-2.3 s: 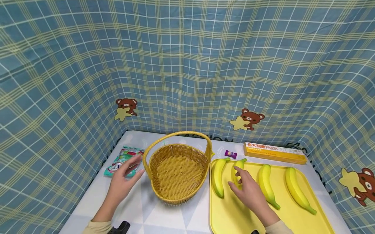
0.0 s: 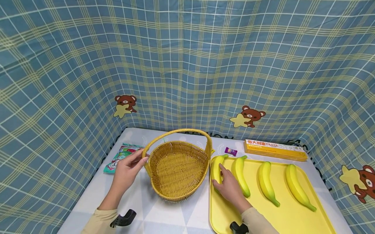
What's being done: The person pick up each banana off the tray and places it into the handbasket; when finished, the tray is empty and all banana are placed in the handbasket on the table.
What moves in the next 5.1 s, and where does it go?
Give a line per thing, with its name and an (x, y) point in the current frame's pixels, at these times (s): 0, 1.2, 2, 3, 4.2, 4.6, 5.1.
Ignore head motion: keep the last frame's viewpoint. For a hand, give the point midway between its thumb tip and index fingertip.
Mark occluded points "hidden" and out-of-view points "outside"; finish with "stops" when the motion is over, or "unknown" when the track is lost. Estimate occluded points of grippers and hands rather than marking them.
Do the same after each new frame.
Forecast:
yellow banana: (216, 173) (218, 173) (211, 178) (178, 166) (162, 174) stops
right hand: (215, 172) (217, 174) (212, 184) (177, 165) (160, 175) stops

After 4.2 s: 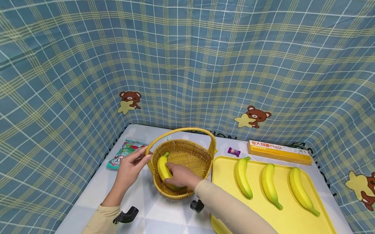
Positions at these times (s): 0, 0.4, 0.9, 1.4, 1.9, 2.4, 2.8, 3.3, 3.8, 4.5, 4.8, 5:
yellow banana: (241, 177) (241, 177) (241, 177) (241, 177) (241, 177) (241, 177) (241, 177) (241, 177) (240, 176) (237, 176) (231, 176) (226, 180)
right hand: (163, 173) (164, 173) (165, 173) (172, 171) (185, 174) (211, 175) (232, 172) (240, 173) (239, 173) (235, 174) (231, 178) (226, 183)

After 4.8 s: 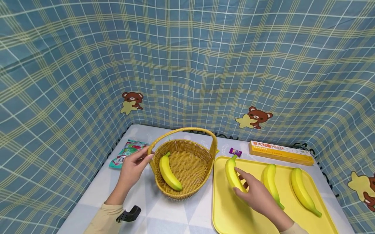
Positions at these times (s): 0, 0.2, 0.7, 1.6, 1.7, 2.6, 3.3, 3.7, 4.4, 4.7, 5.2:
yellow banana: (232, 175) (227, 179) (207, 173) (181, 164) (178, 164) (177, 170) stops
right hand: (232, 178) (227, 183) (208, 175) (177, 161) (175, 162) (173, 166) (174, 165) (177, 165) (198, 173) (213, 177) (252, 177)

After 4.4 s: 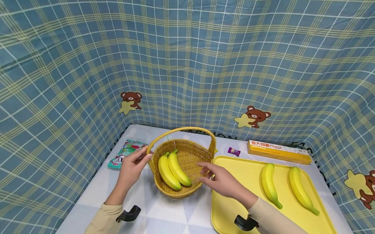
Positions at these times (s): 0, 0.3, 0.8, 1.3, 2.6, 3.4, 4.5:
yellow banana: (268, 185) (268, 185) (268, 185) (268, 182) (243, 171) (218, 166) (188, 158)
right hand: (197, 172) (211, 176) (251, 176) (265, 179) (242, 176) (216, 172) (184, 159)

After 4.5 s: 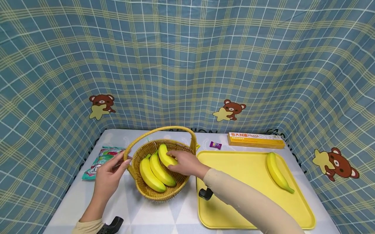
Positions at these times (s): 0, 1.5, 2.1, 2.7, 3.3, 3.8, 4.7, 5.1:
right hand: (165, 161) (163, 166) (164, 165) (164, 164) (165, 163) (175, 165) (237, 165) (264, 166)

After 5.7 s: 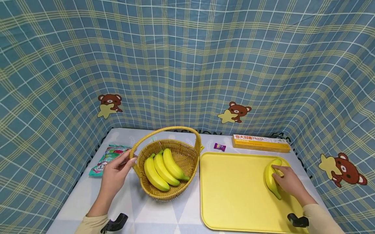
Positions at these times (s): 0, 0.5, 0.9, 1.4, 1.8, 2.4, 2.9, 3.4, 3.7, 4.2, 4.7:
yellow banana: (270, 177) (264, 178) (265, 178) (265, 183) (261, 180) (237, 173) (202, 170) (181, 157) (179, 157) (179, 157) hidden
right hand: (271, 171) (267, 174) (264, 176) (259, 177) (254, 172) (230, 164) (195, 161) (177, 149) (176, 151) (176, 153) unknown

